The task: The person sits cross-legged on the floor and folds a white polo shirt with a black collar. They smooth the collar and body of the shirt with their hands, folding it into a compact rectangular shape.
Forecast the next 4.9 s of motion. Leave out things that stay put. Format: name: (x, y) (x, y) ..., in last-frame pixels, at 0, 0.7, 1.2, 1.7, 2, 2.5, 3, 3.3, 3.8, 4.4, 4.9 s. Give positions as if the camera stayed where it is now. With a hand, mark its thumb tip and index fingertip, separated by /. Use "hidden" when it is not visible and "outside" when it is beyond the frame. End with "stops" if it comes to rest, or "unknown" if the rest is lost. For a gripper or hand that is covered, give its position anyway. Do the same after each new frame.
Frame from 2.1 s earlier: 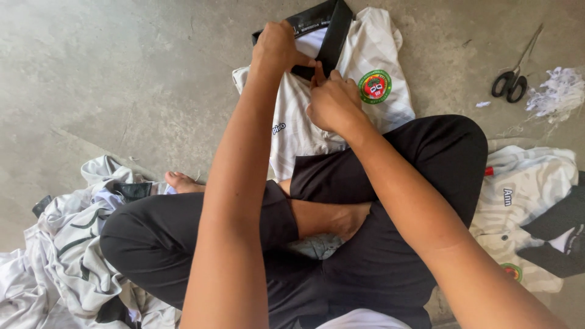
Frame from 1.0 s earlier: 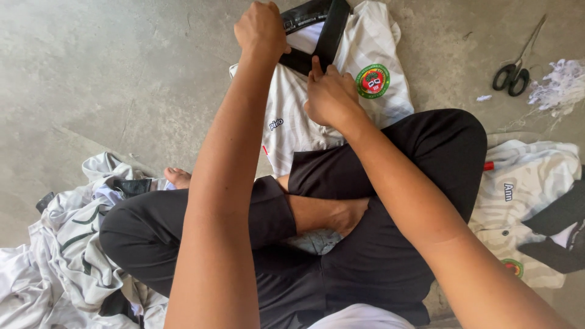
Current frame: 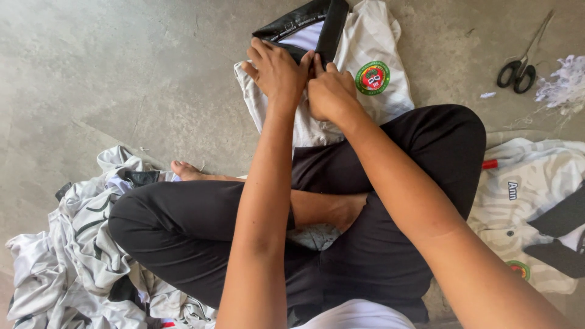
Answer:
left hand: (311, 51)/(260, 47) (308, 57)/(284, 48) (302, 55)/(274, 27) (281, 46)/(254, 23) (280, 46)/(240, 27) (261, 41)/(247, 43) (252, 43)/(251, 36) (257, 47)/(251, 43) (278, 37)/(279, 31) (313, 60)/(283, 32) (316, 61)/(285, 35)
right hand: (315, 97)/(308, 76) (310, 95)/(311, 73) (311, 95)/(311, 74) (311, 96)/(309, 75) (310, 95)/(308, 75) (308, 95)/(308, 76) (306, 96)/(308, 75) (305, 95)/(307, 74) (307, 96)/(308, 75) (307, 97)/(308, 73) (297, 96)/(312, 68)

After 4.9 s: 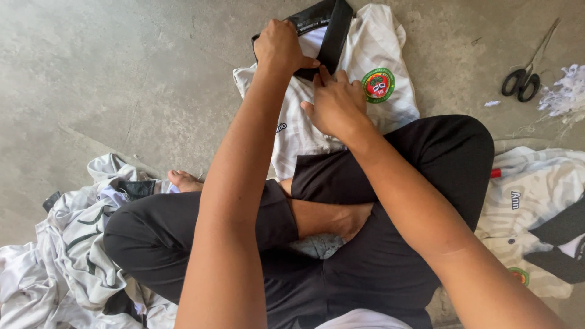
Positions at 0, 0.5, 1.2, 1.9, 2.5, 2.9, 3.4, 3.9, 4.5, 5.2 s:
left hand: (321, 67)/(289, 39) (312, 62)/(280, 40) (284, 56)/(247, 31) (278, 51)/(238, 28) (258, 48)/(244, 52) (243, 44)/(245, 53) (298, 61)/(296, 53) (304, 63)/(305, 49) (312, 62)/(295, 53) (287, 54)/(274, 43)

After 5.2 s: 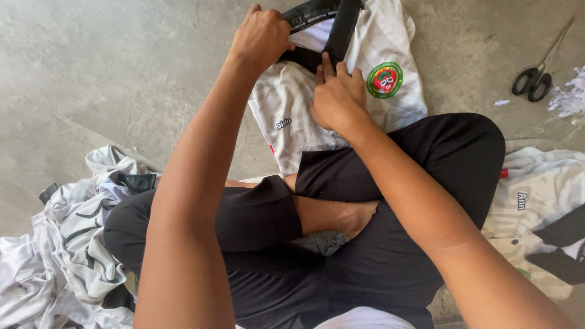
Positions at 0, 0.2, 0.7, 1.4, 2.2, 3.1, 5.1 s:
left hand: (294, 47)/(281, 36) (292, 50)/(272, 37) (265, 45)/(259, 44) (257, 37)/(254, 41) (260, 43)/(252, 42) (259, 30)/(259, 24) (246, 25)/(231, 29)
right hand: (311, 99)/(320, 65) (311, 101)/(320, 66) (311, 101)/(320, 65) (310, 103)/(321, 67) (354, 41)/(350, 41) (275, 24)/(268, 8) outside

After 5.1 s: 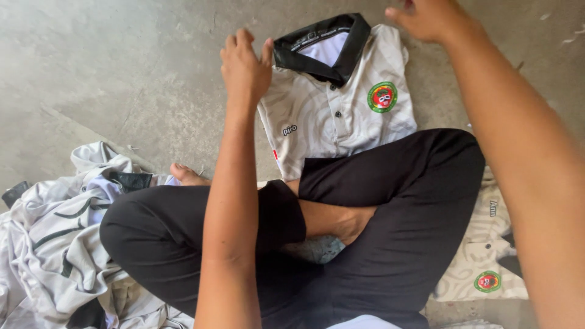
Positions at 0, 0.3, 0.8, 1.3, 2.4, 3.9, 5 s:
white polo shirt with black collar: (334, 98) (334, 98) (316, 114) (314, 107) stops
left hand: (268, 40)/(252, 43) (294, 126)/(266, 129) (258, 133)/(253, 129) (251, 100)/(242, 110) (312, 105)/(301, 82) (304, 102)/(310, 85) (325, 108)/(317, 80)
right hand: (388, 13)/(409, 13) (405, 83)/(419, 91) (376, 118)/(379, 111) (382, 84)/(387, 81) (324, 101)/(326, 65) (319, 90)/(323, 81) (329, 83)/(330, 50)

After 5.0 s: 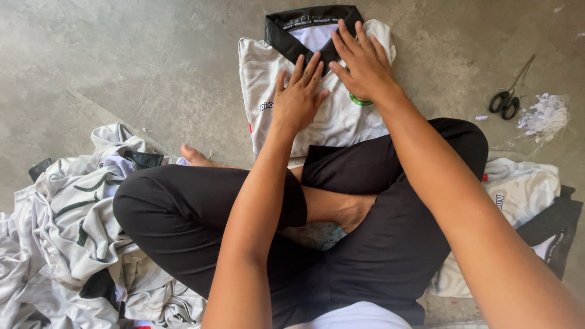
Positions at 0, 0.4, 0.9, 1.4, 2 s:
left hand: (328, 90)/(321, 62) (315, 75)/(307, 50) (261, 77)/(236, 87) (263, 75)/(237, 66) (272, 86)/(271, 57)
right hand: (331, 64)/(333, 32) (370, 38)/(387, 20) (375, 52)/(378, 62) (378, 57)/(399, 23) (362, 58)/(366, 28)

